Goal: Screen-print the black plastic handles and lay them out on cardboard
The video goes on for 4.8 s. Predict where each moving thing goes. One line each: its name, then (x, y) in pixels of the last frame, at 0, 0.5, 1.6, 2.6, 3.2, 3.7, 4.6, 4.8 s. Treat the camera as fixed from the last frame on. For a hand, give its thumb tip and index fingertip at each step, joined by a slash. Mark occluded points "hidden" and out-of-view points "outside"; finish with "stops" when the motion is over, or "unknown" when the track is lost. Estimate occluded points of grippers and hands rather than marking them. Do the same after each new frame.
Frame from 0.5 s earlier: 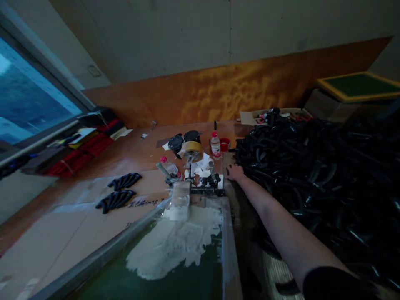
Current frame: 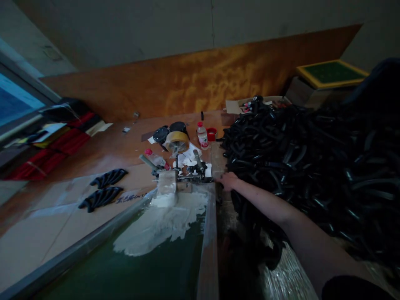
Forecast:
aluminium printing screen with yellow edge: (150, 242) (150, 242) (150, 242) (187, 243) (190, 241) (181, 245) (181, 194) (181, 194)
ink-covered squeegee: (166, 187) (166, 187) (166, 187) (148, 239) outside (93, 254) stops
roll of tan tape: (177, 142) (177, 142) (177, 142) (184, 136) (184, 136) (174, 138) (174, 144) (174, 144)
black plastic handle: hidden hidden (173, 250) hidden hidden hidden hidden (118, 274)
right hand: (224, 192)/(218, 183) (242, 216)/(234, 206) (182, 253)/(174, 246) (174, 230)/(175, 225) (173, 267)/(169, 266) (195, 187)/(200, 180) (248, 240)/(241, 236) (240, 240)/(238, 231)

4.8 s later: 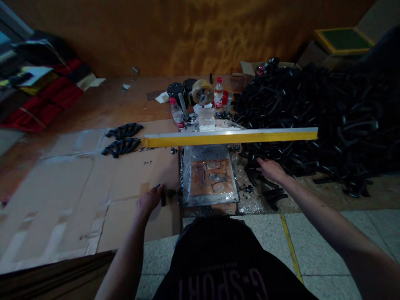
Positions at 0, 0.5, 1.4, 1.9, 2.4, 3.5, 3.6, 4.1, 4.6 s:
aluminium printing screen with yellow edge: (216, 133) (221, 129) (218, 171) (219, 170) (224, 164) (230, 129) (230, 129) (227, 154) (219, 170)
ink-covered squeegee: (207, 119) (207, 119) (202, 153) (210, 173) (211, 114) (211, 114) (211, 114) (211, 114) (206, 159)
black plastic handle: hidden (209, 173) hidden hidden hidden (149, 195) stops
black plastic handle: hidden hidden hidden hidden hidden (244, 164) (233, 164) hidden hidden
left hand: (164, 185)/(160, 192) (159, 127)/(174, 131) (190, 183)/(188, 173) (190, 182)/(188, 173) (167, 163)/(183, 165) (160, 192)/(161, 196) unknown
right hand: (257, 168)/(255, 164) (214, 173)/(208, 169) (208, 157)/(207, 155) (217, 175)/(211, 176) (235, 122)/(234, 117) (246, 172)/(247, 168) (237, 168)/(236, 163) (226, 164)/(222, 163) (210, 164)/(209, 163)

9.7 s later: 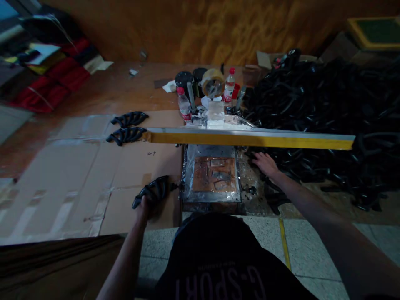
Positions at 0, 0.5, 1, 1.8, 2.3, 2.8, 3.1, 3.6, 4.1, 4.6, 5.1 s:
aluminium printing screen with yellow edge: (226, 133) (226, 133) (221, 169) (222, 168) (228, 158) (225, 121) stops
ink-covered squeegee: (216, 113) (216, 113) (216, 113) (210, 177) (216, 111) stops
black plastic handle: (159, 187) (159, 187) (159, 187) (159, 187) (159, 187) (159, 187) (159, 187) (159, 187) (159, 187) (159, 187) (152, 182)
black plastic handle: (152, 190) (152, 190) (152, 190) (152, 190) (152, 190) (152, 190) (152, 190) (152, 190) (140, 190) (132, 190) (130, 188)
black plastic handle: hidden hidden (133, 199) (133, 199) (133, 199) (133, 199) (133, 199) (133, 199) (114, 201) (103, 201) (103, 197)
black plastic handle: (253, 156) (212, 170) hidden hidden hidden (201, 174) (139, 197) (135, 205) (128, 207) (120, 206) (116, 203)
black plastic handle: hidden hidden hidden hidden hidden hidden (251, 152) (238, 160) (216, 167) (207, 168) (214, 169)
right hand: (257, 161)/(252, 163) (219, 170)/(212, 169) (246, 143)/(246, 139) (219, 177)/(212, 176) (249, 124)/(248, 125) (211, 175)/(212, 175) (248, 162)/(248, 156) (238, 161)/(237, 157) (216, 170)/(211, 171) (201, 172)/(198, 175) (158, 183)/(164, 185)

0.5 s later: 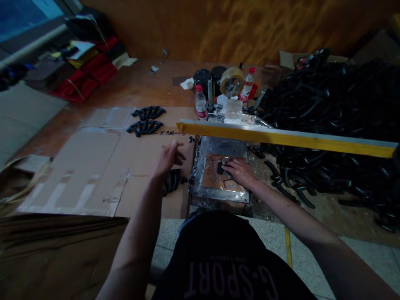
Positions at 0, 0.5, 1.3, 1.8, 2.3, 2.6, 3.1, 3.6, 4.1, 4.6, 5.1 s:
aluminium printing screen with yellow edge: (250, 131) (234, 167) (233, 167) (242, 158) (241, 120) stops
ink-covered squeegee: (234, 110) (234, 110) (222, 175) (233, 109) stops
roll of tan tape: (232, 82) (235, 74) (237, 77) (234, 77) (232, 83) stops
black plastic handle: (165, 185) (165, 185) (165, 185) (165, 185) (165, 185) (165, 185) (165, 185) (155, 180) (148, 179) stops
black plastic handle: hidden (151, 186) (151, 186) (151, 186) (151, 186) (151, 186) (151, 186) (135, 186) (124, 185) (124, 182) (128, 182)
black plastic handle: (224, 168) hidden hidden hidden (214, 170) (153, 186) (147, 193) (143, 194) (136, 192) (133, 189) (133, 190)
black plastic handle: hidden hidden hidden hidden hidden (264, 154) (250, 161) (228, 165) (221, 166) (228, 168) (228, 168)
left hand: (175, 144)/(183, 149) (201, 167)/(203, 163) (206, 174)/(202, 164) (192, 144)/(204, 147) (217, 171)/(223, 177) (164, 183)/(169, 186) (155, 189)/(157, 195) (169, 190)/(165, 184) (167, 183)/(167, 182) (164, 182)/(165, 182) (167, 185)/(165, 182)
right hand: (230, 169)/(223, 167) (261, 144)/(261, 140) (231, 175)/(223, 174) (266, 125)/(265, 126) (222, 173)/(223, 173) (261, 164)/(261, 158) (251, 161)/(250, 158) (227, 169)/(222, 169) (212, 169)/(208, 171) (170, 176)/(175, 178) (169, 177)/(174, 178)

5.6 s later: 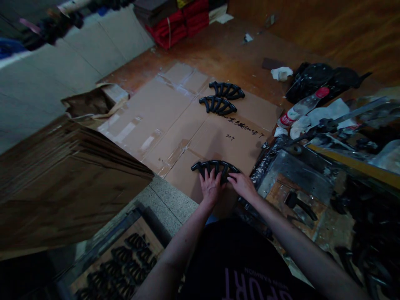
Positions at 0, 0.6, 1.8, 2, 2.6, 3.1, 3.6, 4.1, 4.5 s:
aluminium printing screen with yellow edge: (372, 165) (372, 165) (304, 207) (300, 206) (310, 213) outside outside outside (399, 237)
ink-covered squeegee: outside outside outside (393, 176) (358, 243) outside stops
roll of tan tape: (390, 109) (390, 109) (397, 104) (387, 105) outside outside outside outside outside
black plastic handle: (233, 172) (225, 127) (235, 132) stops
black plastic handle: (225, 169) (219, 124) (230, 129) stops
black plastic handle: (217, 167) (214, 118) (223, 126) stops
black plastic handle: (209, 167) (208, 115) (218, 125) stops
black plastic handle: (199, 168) (199, 116) (208, 123) stops
black plastic handle: (301, 205) (301, 205) (301, 205) (301, 205) (301, 205) (301, 205) (330, 228) outside outside
black plastic handle: hidden hidden hidden hidden hidden hidden (341, 254) (324, 222) hidden
left hand: (224, 185)/(221, 173) (217, 133)/(214, 125) (285, 205)/(276, 185) (280, 201)/(272, 184) (285, 205)/(275, 188) outside/(386, 171) unknown
right hand: (229, 178)/(228, 175) (225, 185)/(224, 176) (359, 203)/(372, 189) unknown

